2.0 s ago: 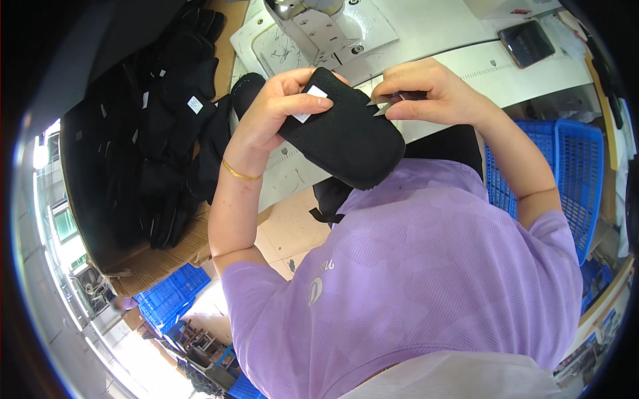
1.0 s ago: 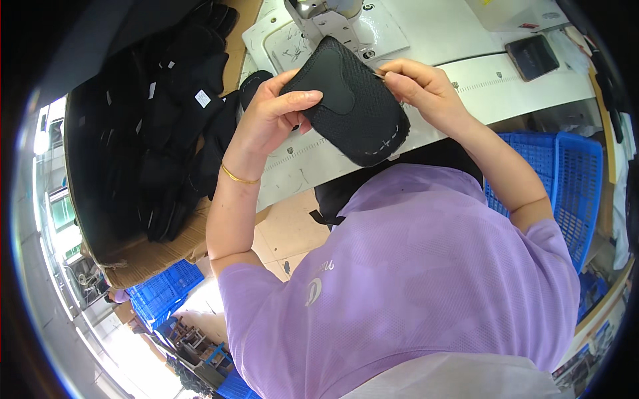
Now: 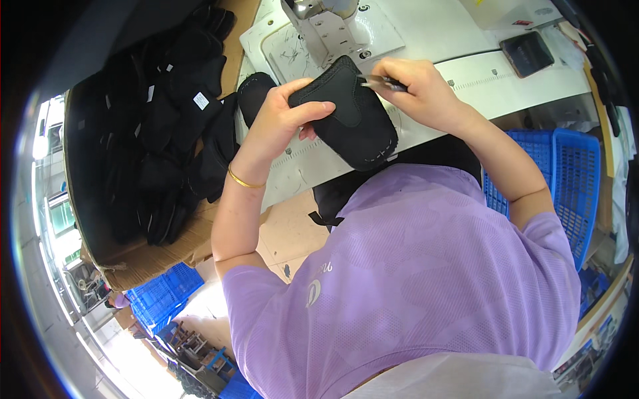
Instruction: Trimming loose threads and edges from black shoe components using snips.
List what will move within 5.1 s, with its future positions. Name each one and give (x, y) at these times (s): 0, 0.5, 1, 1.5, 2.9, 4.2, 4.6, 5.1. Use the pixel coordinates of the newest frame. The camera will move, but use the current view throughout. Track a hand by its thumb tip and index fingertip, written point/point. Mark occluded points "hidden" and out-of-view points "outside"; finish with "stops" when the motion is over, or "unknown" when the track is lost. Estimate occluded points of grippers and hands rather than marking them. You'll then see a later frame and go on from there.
black shoe tongue piece: (348, 115) (338, 101) (342, 116) (354, 132) (341, 134) (295, 147) stops
metal thread snips: (383, 83) (387, 98) (408, 95) (383, 109) outside (437, 31) (385, 5) (411, 42)
left hand: (327, 109)/(332, 94) (378, 118)/(374, 107) (365, 104)/(360, 105) (364, 103)/(354, 108) (375, 146)/(373, 113) (337, 45)/(290, 27) (348, 11)/outside (342, 14)/outside
right hand: (374, 88)/(379, 82) (379, 104)/(381, 97) (398, 101)/(403, 95) (375, 120)/(381, 102) outside (402, 34)/(382, 10) (381, 19)/outside (371, 26)/(347, 0)

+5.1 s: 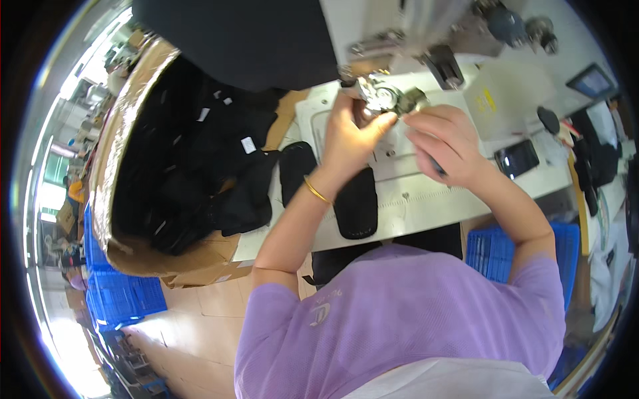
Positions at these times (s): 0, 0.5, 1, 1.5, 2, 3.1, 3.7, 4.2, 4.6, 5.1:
black shoe tongue piece: (356, 204) (327, 213) (311, 205) (324, 201) stops
metal thread snips: (435, 163) (424, 120) (419, 122) (412, 215) (440, 190) (428, 197) (428, 185) stops
bobbin wound with black thread: (546, 41) (546, 41) (546, 41) (546, 41) (546, 41) (546, 41) (556, 53) (470, 164) (412, 219) (398, 198)
left hand: (391, 122)/(366, 96) (372, 209)/(374, 190) (357, 190)/(359, 177) (391, 203)/(397, 190) (404, 216)/(403, 193) (388, 214)/(393, 207) (387, 209)/(390, 204) (390, 207)/(393, 200) (412, 217)/(423, 209) (415, 200)/(419, 192)
right hand: (411, 141)/(405, 122) (413, 107)/(402, 93) (421, 101)/(411, 93) (399, 212)/(394, 197) (425, 195)/(421, 185) (421, 206)/(427, 189) (545, 57)/(559, 42) unknown

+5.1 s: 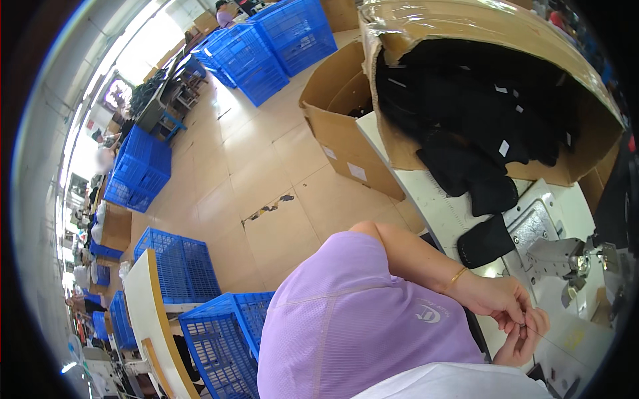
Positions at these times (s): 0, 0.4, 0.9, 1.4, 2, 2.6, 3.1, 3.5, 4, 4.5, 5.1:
metal thread snips: (534, 324) (534, 324) (534, 324) (534, 324) (534, 324) (534, 324) (518, 337) (501, 311) (517, 300) (521, 329) (521, 329)
bobbin wound with black thread: (521, 309) (532, 295) (520, 303) (522, 296) (507, 310) hidden hidden hidden hidden hidden (579, 260)
left hand: (520, 319)/(525, 319) (529, 297)/(534, 289) (524, 304)/(530, 301) (525, 296)/(532, 292) (513, 309)/(519, 312) (476, 319)/(479, 327) (478, 292)/(485, 297) (479, 291)/(489, 298) (514, 299)/(529, 297) (493, 322)/(503, 330) (558, 268)/(573, 244)
right hand: (517, 323)/(525, 314) (533, 333)/(522, 330) (561, 329)/(544, 327) (550, 326)/(532, 325) (551, 333)/(543, 317) (529, 327)/(525, 318) (518, 334)/(520, 327) (498, 316)/(497, 309) (519, 321)/(530, 313) (500, 325)/(500, 316) (584, 261)/(590, 256)

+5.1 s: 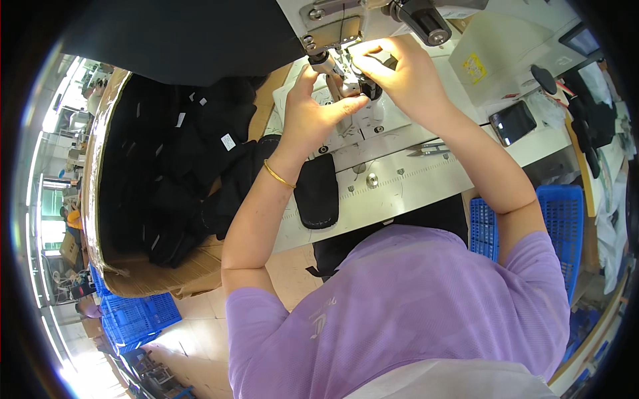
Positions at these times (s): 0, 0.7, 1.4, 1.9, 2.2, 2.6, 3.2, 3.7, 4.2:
empty silver bobbin: (372, 181) (372, 181) (372, 181) (372, 181) (372, 180) (454, 154) (539, 1) outside outside
metal bobbin housing cover: hidden hidden (399, 80) (363, 70) stops
left hand: (362, 101)/(340, 71) (301, 89)/(293, 75) (318, 49)/(330, 43) (314, 38)/(328, 35) (298, 54)/(302, 55) (423, 151)/(438, 130) (521, 27)/(523, 29) (523, 64)/(511, 34) (519, 73)/(513, 57)
right hand: (358, 62)/(355, 49) (374, 84)/(366, 77) (357, 43)/(360, 45) (402, 45)/(387, 41) (369, 191)/(359, 166) (428, 159)/(426, 149) (530, 8)/outside unknown

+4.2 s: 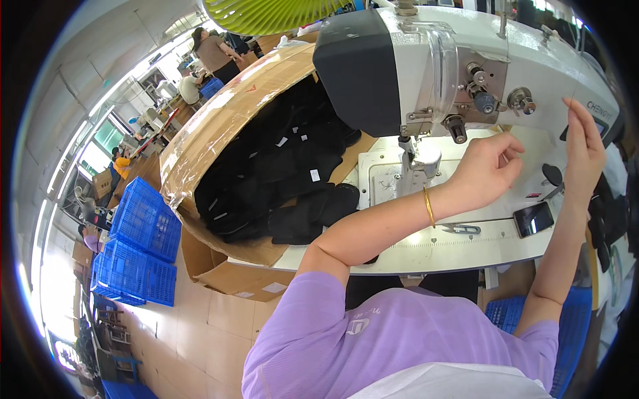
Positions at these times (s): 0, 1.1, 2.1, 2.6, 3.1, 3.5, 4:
metal thread snips: (461, 229) (461, 229) (461, 229) (461, 229) (461, 229) (458, 230) (524, 180)
left hand: (519, 164)/(518, 154) (500, 187)/(505, 176) (516, 122)/(517, 131) (520, 126)/(521, 133) (514, 173)/(517, 169) (498, 158)/(498, 158) (498, 175)/(496, 177)
right hand: (571, 114)/(566, 100) (532, 117)/(537, 116) (528, 122)/(525, 118) (540, 115)/(538, 109) (547, 110)/(546, 103) (466, 239)/(469, 226) (528, 182)/(521, 175)

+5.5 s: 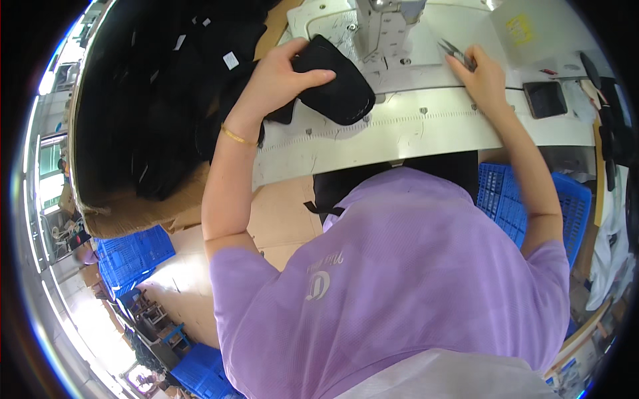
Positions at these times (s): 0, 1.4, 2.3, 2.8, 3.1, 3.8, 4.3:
black shoe tongue piece: (334, 82) (357, 62) (355, 20) (362, 18) (361, 16) outside outside
metal thread snips: (457, 54) (421, 70) (411, 25) (423, 64) (419, 56) (413, 11) (416, 5)
left hand: (330, 84)/(323, 60) (366, 35)/(366, 28) outside (354, 26)/(355, 19) (350, 25)/(350, 14) outside outside
right hand: (448, 58)/(464, 57) (397, 65)/(389, 77) (384, 24)/(393, 61) (400, 64)/(403, 97) (397, 58)/(403, 92) (395, 13)/(399, 52) (398, 6)/(399, 39)

